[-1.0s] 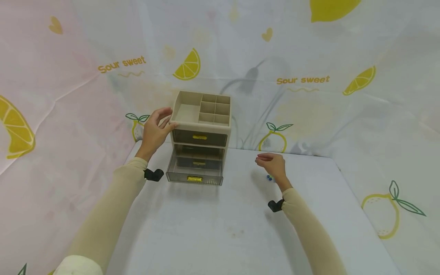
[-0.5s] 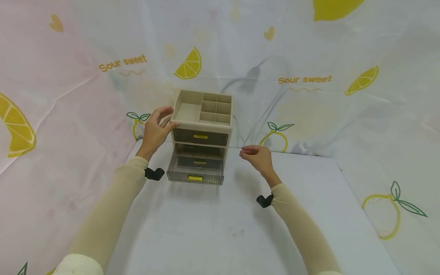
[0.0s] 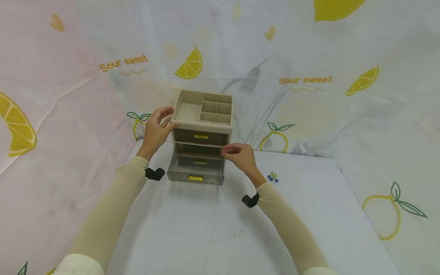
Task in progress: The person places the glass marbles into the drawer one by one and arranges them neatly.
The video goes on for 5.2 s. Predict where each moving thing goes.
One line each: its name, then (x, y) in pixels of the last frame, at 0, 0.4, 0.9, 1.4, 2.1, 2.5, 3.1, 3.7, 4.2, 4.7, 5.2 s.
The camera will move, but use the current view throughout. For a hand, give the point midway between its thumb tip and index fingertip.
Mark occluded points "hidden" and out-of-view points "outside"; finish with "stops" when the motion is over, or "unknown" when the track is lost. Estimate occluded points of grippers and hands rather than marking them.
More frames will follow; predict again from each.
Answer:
clear glass marble: (222, 154) (207, 159) (193, 164) (187, 167) (182, 170) (181, 171) (180, 170) hidden hidden hidden hidden
right hand: (218, 151) (202, 157) (188, 163) (182, 168) (178, 172) (178, 173) (175, 172) (176, 172) (176, 164) (199, 153) (233, 150)

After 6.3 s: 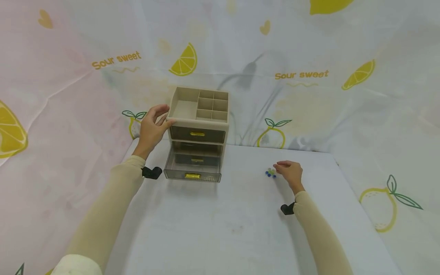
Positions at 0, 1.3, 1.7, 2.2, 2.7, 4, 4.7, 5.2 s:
pale green glass marble: (274, 171) (273, 169) (273, 169) (273, 167) (270, 164) (237, 152) (220, 150) (204, 154)
right hand: (273, 165) (271, 169) (270, 168) (271, 167) (268, 163) (234, 150) (218, 148) (201, 153)

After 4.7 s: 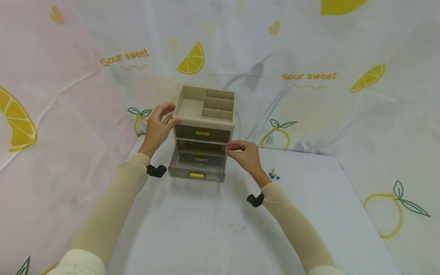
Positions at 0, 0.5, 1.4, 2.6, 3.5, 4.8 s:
pale green glass marble: (226, 150) (210, 153) (195, 164) (188, 168) (188, 167) hidden
right hand: (223, 147) (206, 152) (189, 163) (184, 169) (183, 169) (214, 143)

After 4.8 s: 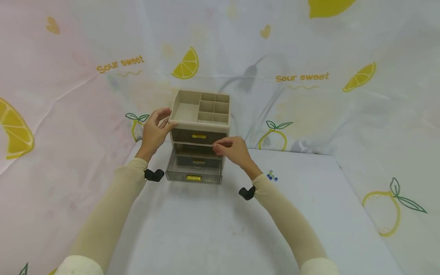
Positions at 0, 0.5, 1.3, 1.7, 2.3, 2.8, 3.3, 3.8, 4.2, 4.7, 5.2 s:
light green glass marble: (271, 171) (271, 171) (271, 171) (271, 171) (271, 170) (271, 169) (263, 162) (250, 156) (238, 153) (219, 154) (203, 158)
right hand: (210, 146) (243, 145) (265, 160) (267, 164) (269, 168) (269, 167) (261, 160) (248, 154) (236, 151) (218, 152) (201, 156)

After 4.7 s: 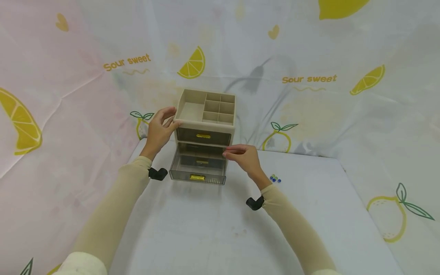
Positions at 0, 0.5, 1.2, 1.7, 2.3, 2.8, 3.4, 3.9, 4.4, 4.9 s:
light green glass marble: (224, 154) (209, 158) (198, 166) (195, 169) (193, 171) (191, 171) hidden hidden hidden hidden
right hand: (222, 152) (206, 156) (193, 165) (190, 170) (188, 172) (188, 172) (187, 169) (204, 158) (237, 155) (268, 168)

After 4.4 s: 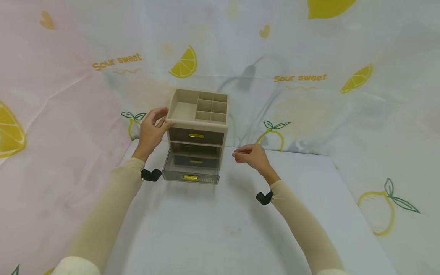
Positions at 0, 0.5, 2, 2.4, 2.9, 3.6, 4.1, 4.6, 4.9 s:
dark blue glass marble: (272, 179) (272, 179) (272, 179) (271, 176) (259, 166) (238, 157) (217, 154) (200, 159) (198, 162)
right hand: (230, 154) (262, 167) (270, 179) (269, 176) (255, 165) (234, 156) (214, 153) (197, 158) (194, 161)

